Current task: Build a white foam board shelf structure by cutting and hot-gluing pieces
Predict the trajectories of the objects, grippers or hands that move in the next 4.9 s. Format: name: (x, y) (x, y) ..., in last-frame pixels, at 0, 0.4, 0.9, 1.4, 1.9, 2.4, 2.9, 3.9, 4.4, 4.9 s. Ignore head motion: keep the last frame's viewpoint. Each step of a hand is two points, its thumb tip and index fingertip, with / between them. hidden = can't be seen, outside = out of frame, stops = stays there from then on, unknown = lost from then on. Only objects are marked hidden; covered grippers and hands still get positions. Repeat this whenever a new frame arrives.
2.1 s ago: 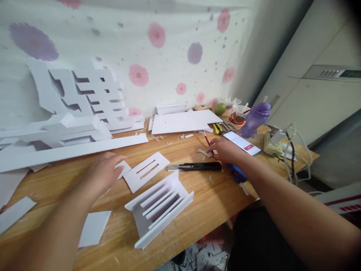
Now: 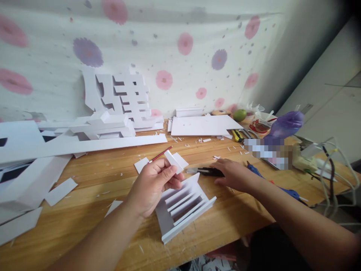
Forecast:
black utility knife: (208, 172) (212, 161) (212, 174) (199, 180) (200, 182) (200, 184) (201, 184) (203, 186) (204, 190) (210, 167)
small white foam board strip: (174, 163) (174, 164) (174, 164) (179, 169) (181, 173) (183, 175) (185, 177) (184, 179) (186, 182) (187, 184)
left hand: (180, 167)/(179, 173) (180, 167)/(177, 179) (180, 170)/(177, 176) (187, 178)/(180, 183) (189, 179)/(185, 186) (191, 183)/(185, 190) (192, 183)/(187, 188) (190, 188)/(187, 195) (191, 189)/(187, 196) (195, 195)/(190, 205)
right hand: (218, 179)/(211, 169) (215, 171)/(208, 160) (205, 178)/(205, 174) (203, 173)/(201, 178) (202, 175)/(201, 181) (201, 174)/(203, 181) (204, 173)/(203, 179) (199, 178)/(201, 183) (201, 179)/(201, 185) (209, 166)/(204, 169)

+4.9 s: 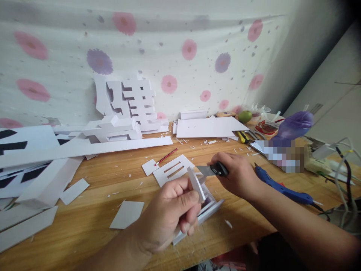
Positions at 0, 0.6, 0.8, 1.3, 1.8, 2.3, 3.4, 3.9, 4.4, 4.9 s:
black utility knife: (217, 169) (213, 191) (212, 193) (213, 192) (212, 184) (224, 167) (209, 188) (206, 189) (207, 183) (211, 174)
small white foam board strip: (196, 184) (198, 185) (196, 184) (199, 187) (204, 197) (193, 181) (195, 178) (195, 181) (197, 187) (198, 190)
left hand: (205, 195)/(200, 205) (206, 196)/(203, 202) (204, 194)/(198, 203) (207, 201)/(202, 205) (209, 209)/(203, 218) (200, 186)/(195, 196) (197, 185)/(193, 193) (198, 191)/(191, 198) (199, 190)/(195, 205) (199, 189)/(197, 206)
right hand: (217, 168)/(212, 170) (209, 180)/(210, 185) (208, 182)/(209, 188) (209, 179)/(210, 185) (211, 176)/(212, 181) (206, 170)/(213, 178) (213, 181)/(209, 183) (208, 177)/(208, 182) (207, 174)/(207, 178) (216, 172)/(211, 173)

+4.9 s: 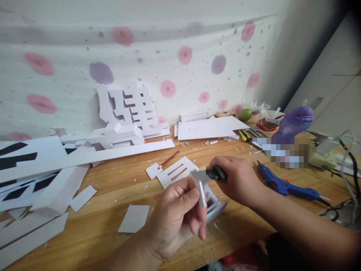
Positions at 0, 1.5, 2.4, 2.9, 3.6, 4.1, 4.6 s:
black utility knife: (213, 173) (211, 186) (210, 180) (212, 159) (218, 160) (215, 159) (209, 177)
small white foam board strip: (200, 190) (196, 177) (199, 188) (200, 189) (193, 177) (193, 177) (193, 173)
left hand: (201, 189)/(200, 205) (200, 182)/(197, 195) (201, 187)/(199, 208) (199, 186)/(196, 202) (198, 179)/(191, 188) (198, 182)/(192, 180) (201, 181)/(194, 185)
right hand: (217, 172)/(213, 172) (211, 185)/(209, 185) (210, 174)/(208, 177) (215, 162)/(215, 165) (214, 162)/(219, 167) (215, 163)/(218, 164) (214, 175)/(212, 176)

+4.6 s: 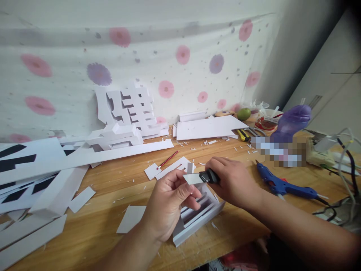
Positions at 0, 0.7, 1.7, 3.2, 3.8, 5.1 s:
black utility knife: (207, 177) (208, 179) (216, 163) (209, 163) (218, 158) (199, 177)
small white foam board strip: (190, 173) (194, 189) (191, 180) (195, 187) (188, 176) hidden
left hand: (197, 181)/(191, 185) (195, 186)/(196, 202) (194, 178)/(190, 191) (199, 186)/(195, 201) (189, 176)/(187, 184) (174, 207)/(175, 215)
right hand: (212, 175)/(210, 176) (205, 169)/(210, 176) (211, 166)/(214, 167) (211, 163)/(212, 165) (217, 164)/(221, 163) (195, 221)/(182, 225)

